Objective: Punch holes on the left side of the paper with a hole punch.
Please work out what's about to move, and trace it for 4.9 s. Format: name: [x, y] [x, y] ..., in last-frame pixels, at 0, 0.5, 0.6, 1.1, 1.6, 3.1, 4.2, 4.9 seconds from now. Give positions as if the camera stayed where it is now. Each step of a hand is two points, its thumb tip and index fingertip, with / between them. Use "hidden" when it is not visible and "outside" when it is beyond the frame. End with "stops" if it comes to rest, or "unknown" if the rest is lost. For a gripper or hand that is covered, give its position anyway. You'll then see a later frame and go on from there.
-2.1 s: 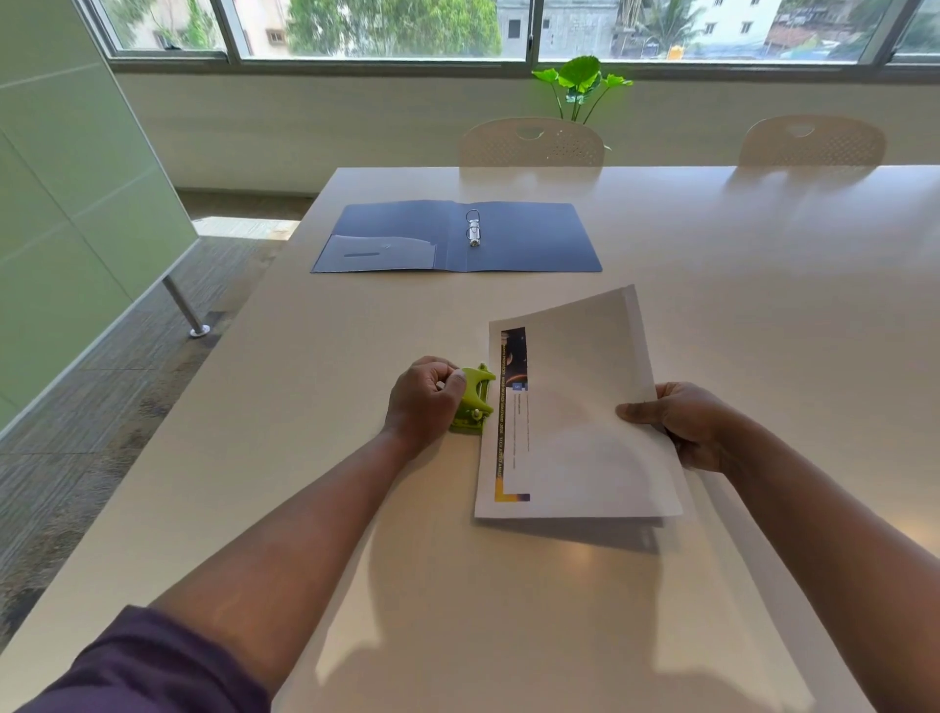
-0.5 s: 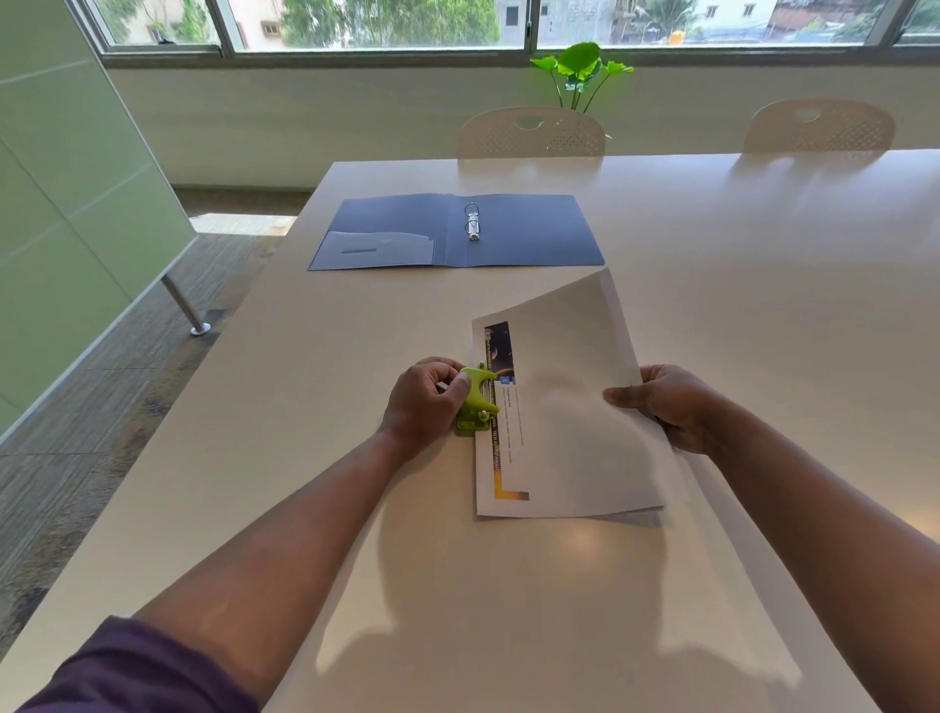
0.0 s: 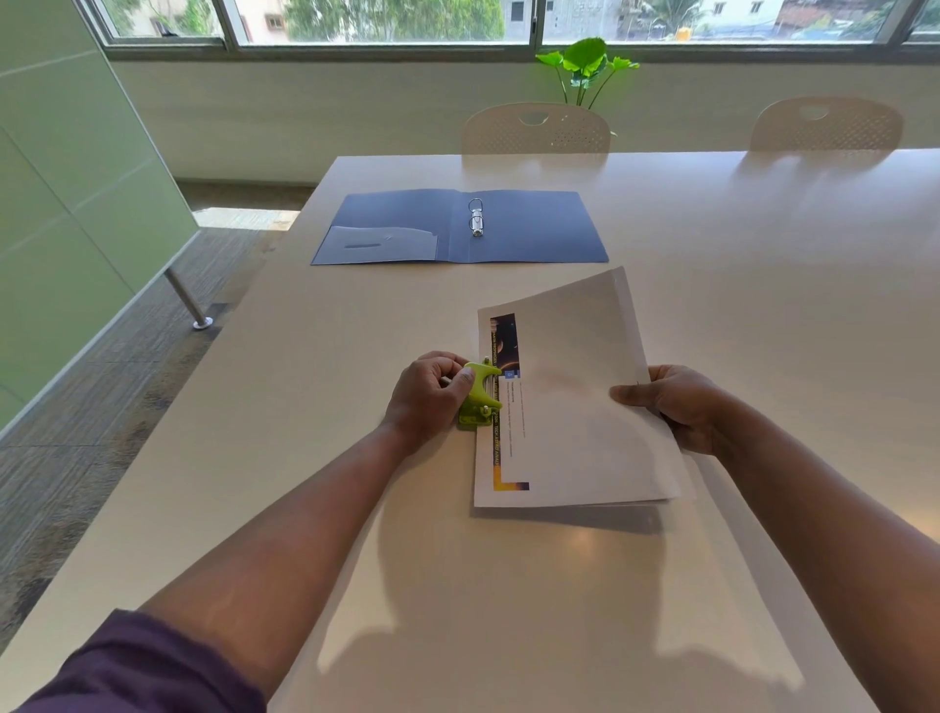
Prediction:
printed white paper sheets: [568, 398] [570, 401] [568, 403] [568, 405] [567, 411] [589, 402] [737, 419] [771, 420]
left hand: [467, 370]/[471, 392] [468, 369]/[470, 392] [467, 370]/[469, 393] [482, 377]/[468, 375] [479, 388]/[449, 387] [494, 381]/[450, 392] [670, 389]/[654, 376] [731, 396]/[685, 328]
right hand: [614, 398]/[606, 393] [611, 401]/[606, 395] [610, 402]/[605, 396] [609, 402]/[604, 397] [609, 400]/[604, 398] [638, 401]/[634, 395] [810, 409]/[804, 403] [846, 399]/[857, 373]

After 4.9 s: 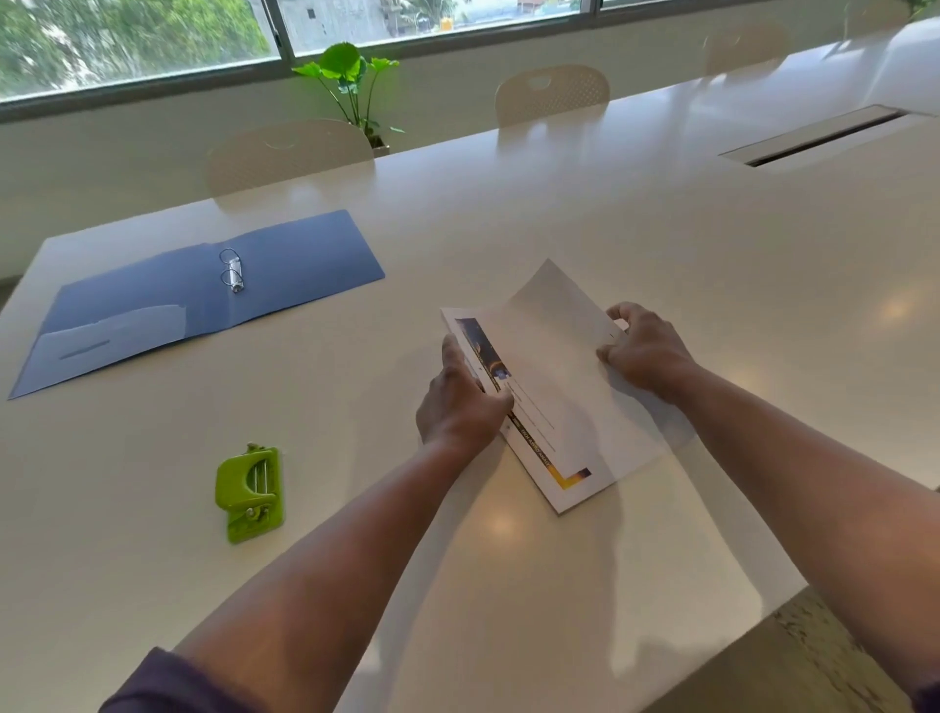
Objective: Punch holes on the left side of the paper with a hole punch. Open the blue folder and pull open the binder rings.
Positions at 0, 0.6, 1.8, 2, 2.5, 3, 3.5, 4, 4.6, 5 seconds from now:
green hole punch: [251, 491] [251, 491] [251, 491] [251, 491] [251, 491] [248, 494] [223, 504] [7, 601] outside outside
printed white paper sheets: [561, 385] [561, 391] [557, 397] [559, 397] [511, 364] stops
left hand: [507, 386]/[450, 333] [506, 390]/[493, 382] [510, 383]/[491, 378] [510, 381]/[493, 374] [356, 406]/[359, 392] [229, 469]/[222, 479] [216, 481]/[208, 504] outside outside outside
right hand: [601, 349]/[604, 321] [598, 356]/[604, 312] [509, 377]/[508, 346] [509, 375]/[503, 345] [382, 419]/[376, 372] [265, 528]/[268, 426] [236, 539]/[239, 446] outside/[21, 536] outside outside

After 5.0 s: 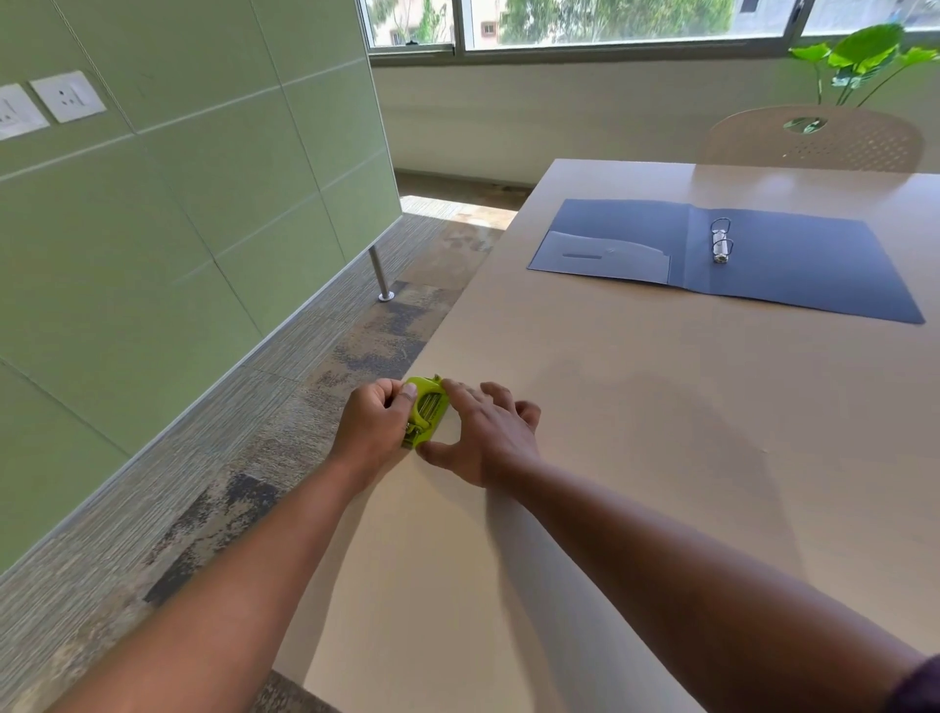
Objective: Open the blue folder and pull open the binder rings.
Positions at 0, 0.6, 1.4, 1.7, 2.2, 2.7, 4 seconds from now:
blue ring binder folder: [703, 250] [703, 250] [703, 250] [708, 249] [719, 288] [723, 362] [750, 555]
left hand: [410, 384]/[417, 403] [457, 376]/[437, 358] [765, 318]/[734, 282] [770, 312]/[738, 282] [772, 372]/[750, 333] [777, 466]/[761, 424] [817, 657]/[841, 665]
right hand: [419, 441]/[447, 373] [542, 416]/[559, 356] [826, 400]/[838, 368] [829, 400]/[842, 366] [886, 392]/[895, 370] [835, 436]/[856, 400] [812, 581]/[782, 492]

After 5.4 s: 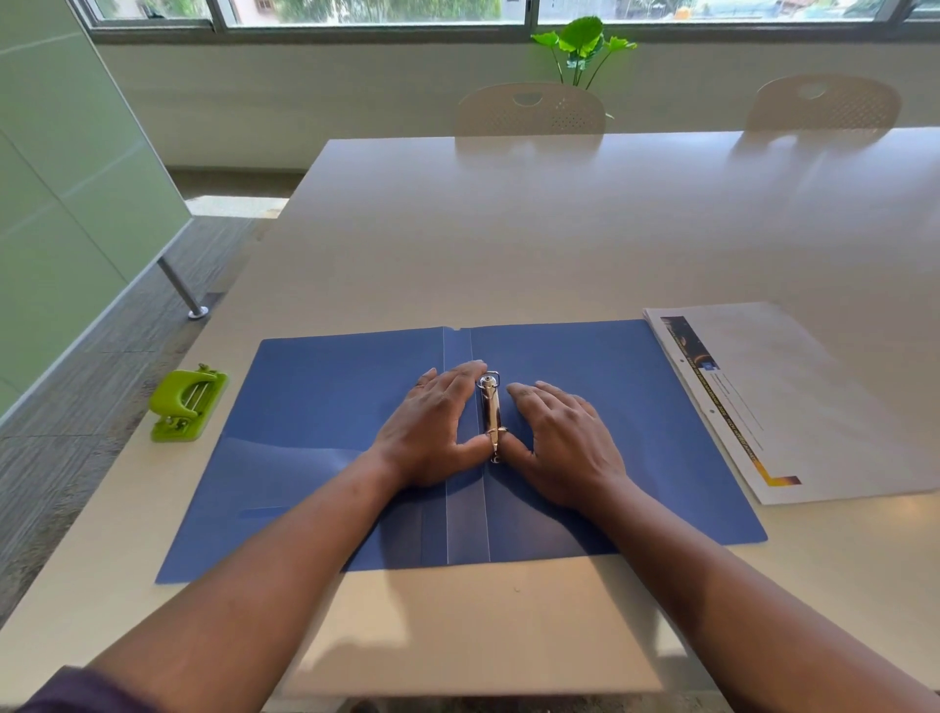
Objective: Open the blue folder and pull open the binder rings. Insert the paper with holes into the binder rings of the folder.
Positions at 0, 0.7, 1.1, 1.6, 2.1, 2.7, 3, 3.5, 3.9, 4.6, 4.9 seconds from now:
printed white paper sheets: [781, 398] [781, 398] [781, 398] [781, 398] [781, 398] [748, 405] [761, 399] [778, 343] [783, 364] [763, 397] [769, 393]
left hand: [494, 437]/[482, 366] [489, 437]/[501, 397] [514, 409]/[503, 410] [687, 419]/[680, 375] [740, 426]/[691, 417] [745, 428]/[704, 413] [744, 427]/[704, 413] [732, 394]/[704, 363] [697, 389]/[680, 347] [726, 418]/[706, 395] [725, 418]/[706, 398]
right hand: [499, 429]/[515, 387] [503, 432]/[502, 412] [519, 440]/[513, 405] [731, 383]/[746, 369] [797, 392]/[842, 378] [837, 399]/[869, 408] [883, 401]/[867, 393] [923, 329]/[907, 326] [911, 363]/[891, 358] [843, 404]/[855, 392] [851, 395]/[863, 396]

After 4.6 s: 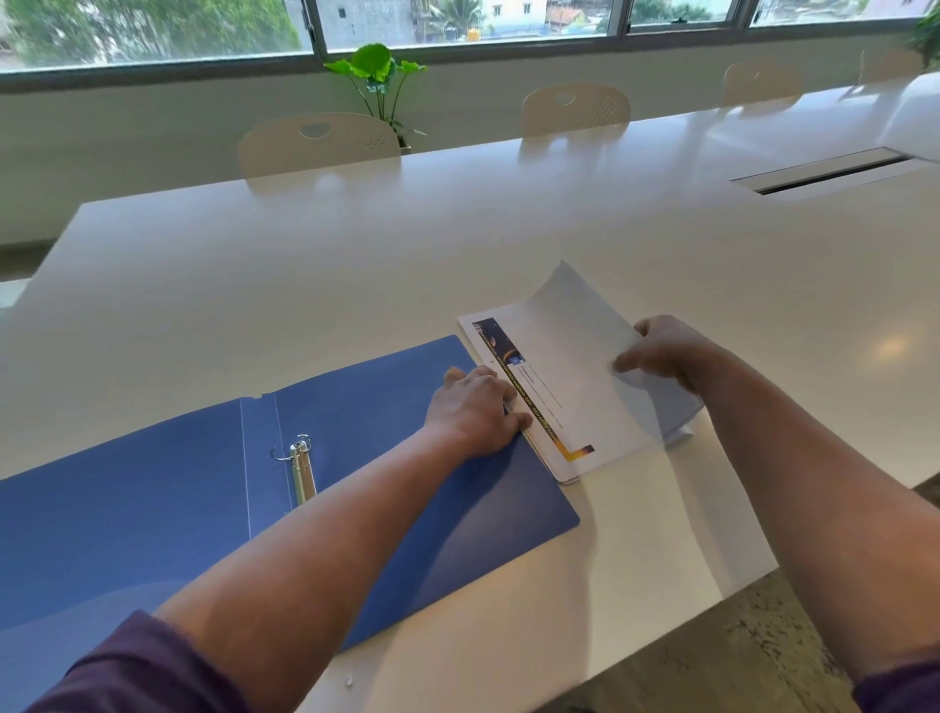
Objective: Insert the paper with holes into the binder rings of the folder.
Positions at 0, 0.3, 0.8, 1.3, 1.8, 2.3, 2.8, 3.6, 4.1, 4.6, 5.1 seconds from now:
printed white paper sheets: [579, 373] [580, 368] [572, 322] [430, 331] [363, 325] [363, 350] [366, 423] [366, 421] [368, 416] [366, 422] [373, 422]
left hand: [531, 413]/[515, 395] [530, 413]/[516, 398] [510, 369]/[469, 344] [365, 364]/[369, 342] [276, 376]/[289, 353] [291, 398]/[304, 387] [300, 485]/[293, 467] [302, 492]/[294, 471] [296, 484]/[292, 470] [297, 487]/[291, 476] [298, 492]/[293, 479]
right hand: [617, 372]/[625, 357] [620, 362]/[631, 360] [641, 312]/[632, 302] [512, 332]/[500, 319] [434, 370]/[422, 340] [409, 344]/[418, 343] [413, 400]/[412, 399] [421, 399]/[406, 389] [428, 399]/[413, 389] [446, 407]/[421, 397] [452, 401]/[425, 388]

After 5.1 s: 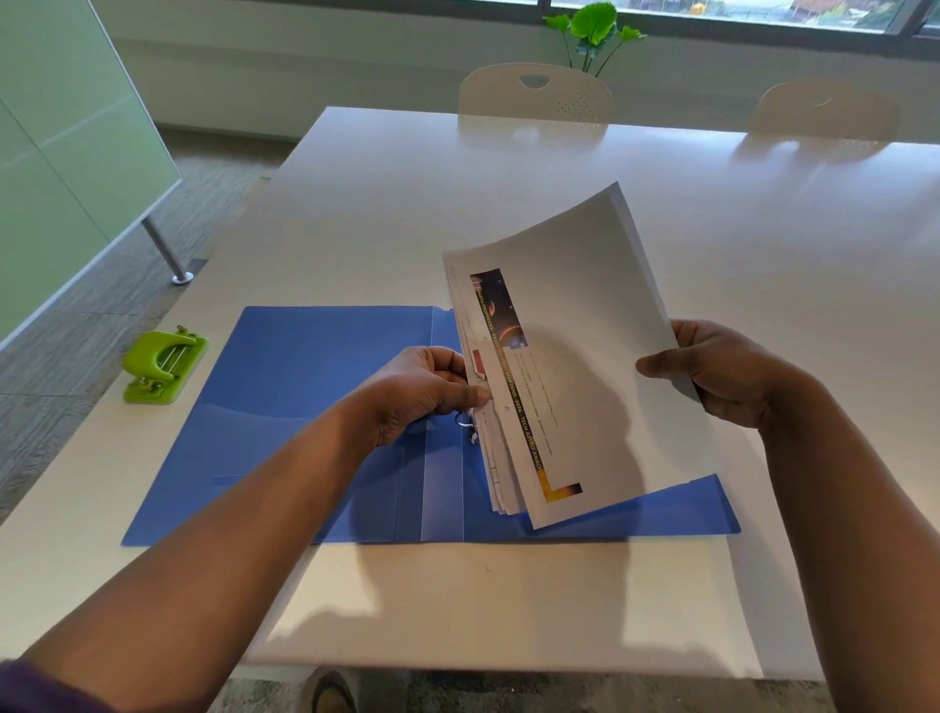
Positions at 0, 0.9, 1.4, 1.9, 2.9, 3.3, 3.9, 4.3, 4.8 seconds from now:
printed white paper sheets: [577, 360] [667, 196] [907, 254] outside outside [868, 287] [854, 269] [846, 332] [842, 324]
left hand: [482, 397]/[478, 385] [556, 258]/[544, 235] [750, 260]/[763, 249] [800, 291]/[808, 296] [792, 322]/[806, 323] [738, 318]/[749, 317] [732, 319]/[734, 308] [681, 285]/[676, 256] [676, 316]/[693, 284]
right hand: [642, 371]/[622, 350] [702, 306]/[703, 264] [887, 367]/[913, 335] outside outside outside [893, 392]/[924, 372] outside outside

